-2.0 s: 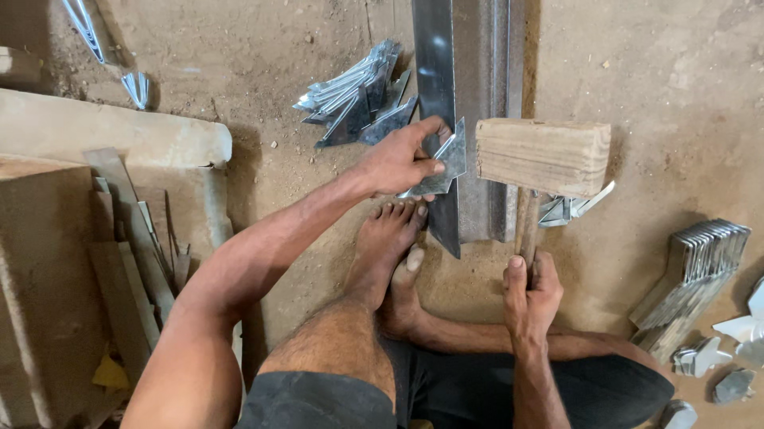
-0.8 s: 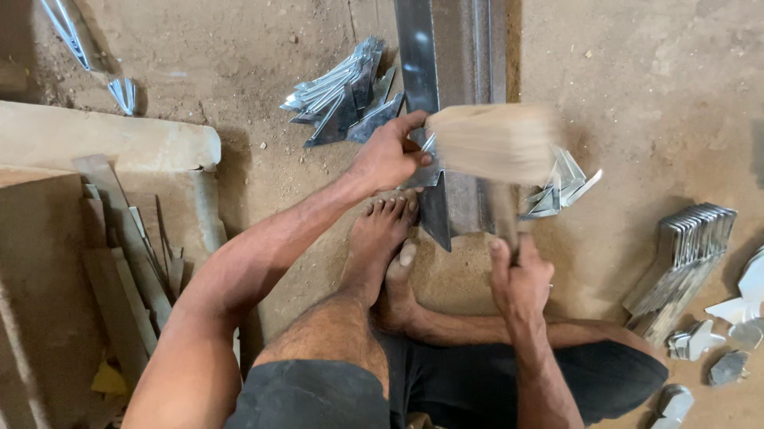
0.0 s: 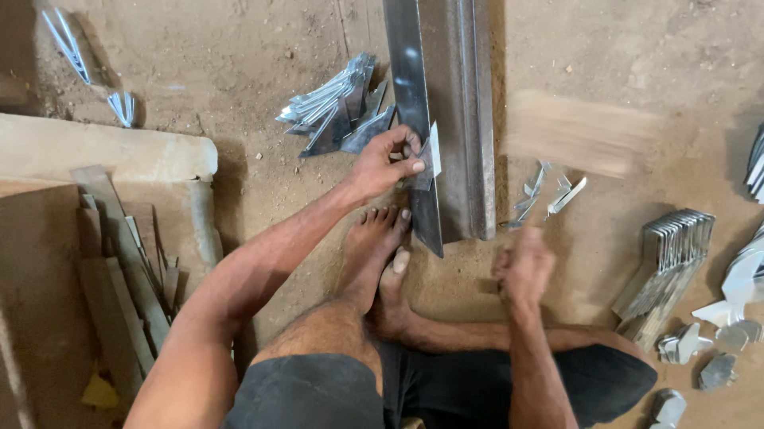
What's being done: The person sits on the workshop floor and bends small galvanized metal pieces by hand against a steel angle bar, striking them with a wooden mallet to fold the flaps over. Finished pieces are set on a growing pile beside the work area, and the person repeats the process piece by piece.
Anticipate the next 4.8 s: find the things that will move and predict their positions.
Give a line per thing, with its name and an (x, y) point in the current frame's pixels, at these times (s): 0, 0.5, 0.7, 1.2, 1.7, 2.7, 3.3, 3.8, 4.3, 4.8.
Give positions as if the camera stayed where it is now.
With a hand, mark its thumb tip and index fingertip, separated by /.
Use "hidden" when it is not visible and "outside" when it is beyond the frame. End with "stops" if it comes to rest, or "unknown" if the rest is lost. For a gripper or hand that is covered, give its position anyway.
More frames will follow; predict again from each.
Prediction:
wooden mallet: (575, 141) (642, 162) (537, 148) (607, 165) (518, 155) (521, 187) (576, 196) (592, 211) (522, 177) (696, 269)
triangular galvanized metal piece: (426, 157) (423, 160) (423, 164) (466, 136) (456, 135) (442, 244) (419, 141) (424, 145) stops
left hand: (424, 167)/(416, 155) (420, 162)/(404, 159) (421, 165)/(410, 170) (459, 113)/(457, 94) (451, 125)/(444, 103) (440, 239)/(441, 223) (412, 135)/(412, 136) (414, 142)/(414, 141) stops
right hand: (528, 231)/(508, 255) (546, 238)/(506, 251) (501, 234)/(488, 258) (547, 262)/(558, 239) (511, 257)/(520, 241) (462, 256)/(453, 249) (528, 267)/(532, 268) (522, 276)/(521, 280) (503, 251)/(505, 268) (579, 295)/(553, 277)

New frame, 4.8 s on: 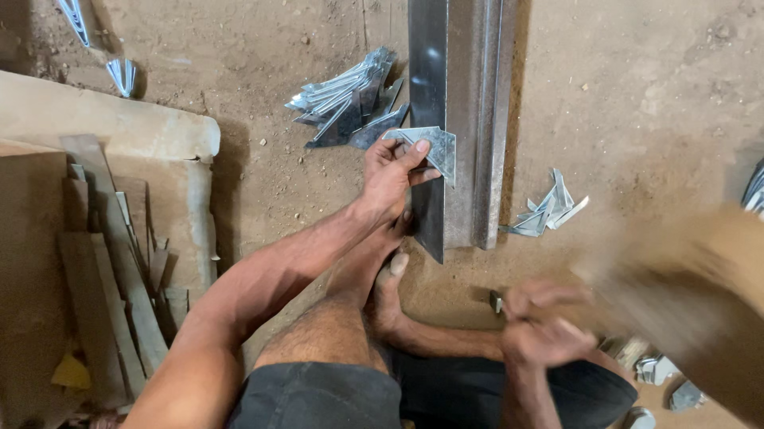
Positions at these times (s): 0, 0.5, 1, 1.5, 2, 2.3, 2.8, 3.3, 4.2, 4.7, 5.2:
wooden mallet: (686, 298) (520, 189) (578, 156) (688, 379) (524, 171) (522, 148) (557, 164) (625, 211) (572, 192) (590, 267) (496, 191)
triangular galvanized metal piece: (431, 148) (430, 146) (428, 144) (435, 143) (431, 143) (430, 141) (501, 158) (477, 162) (475, 159) hidden hidden
left hand: (424, 145)/(423, 144) (423, 142)/(425, 139) (423, 143)/(421, 141) (432, 145)/(415, 120) (431, 146)/(412, 120) (432, 146)/(413, 117) (466, 183)/(489, 159) (442, 192)/(449, 180) (440, 194)/(446, 183) (473, 234)/(496, 212) (345, 135)/(337, 104)
right hand: (570, 312)/(546, 292) (513, 262)/(493, 276) (532, 237)/(502, 260) (637, 359)/(580, 326) (500, 246)/(480, 263) (499, 223)/(482, 242) (522, 248)/(515, 248) (539, 268)/(535, 260) (524, 262)/(545, 249) (515, 313)/(513, 304) (459, 262)/(466, 259)

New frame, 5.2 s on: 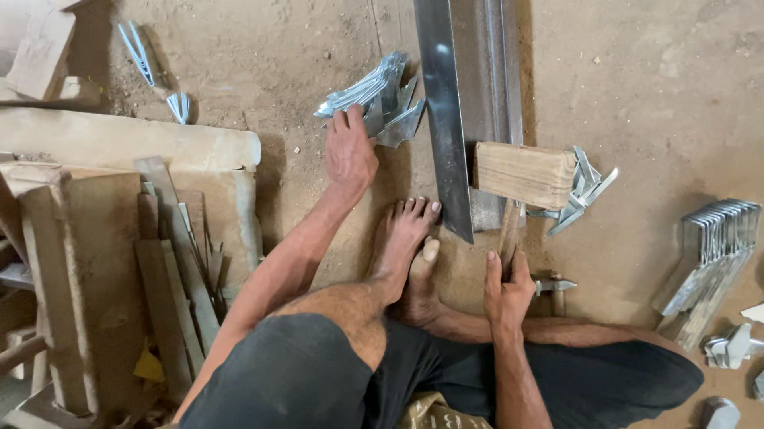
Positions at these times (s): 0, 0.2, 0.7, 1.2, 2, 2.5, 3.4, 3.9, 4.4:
wooden mallet: (523, 179) (526, 177) (550, 183) (652, 237) (639, 240) (579, 176) (675, 223) (600, 179) (651, 165)
triangular galvanized metal piece: (371, 119) (398, 132) (455, 180) (451, 183) (454, 181) (452, 179) (452, 172) (459, 175) (491, 141)
left hand: (370, 143)/(360, 115) (388, 141)/(383, 131) (448, 180)/(455, 155) (444, 188)/(449, 166) (444, 188)/(451, 167) (443, 187)/(445, 168) (448, 183)/(433, 180) (466, 213)/(447, 200) (478, 128)/(470, 122)
right hand: (493, 254)/(500, 250) (496, 255)/(497, 258) (526, 269)/(527, 281) (550, 282)/(542, 279) (534, 273)/(537, 270) (534, 270)/(533, 289) (611, 283)/(554, 280) (550, 258)/(538, 273) (564, 254)/(591, 232)

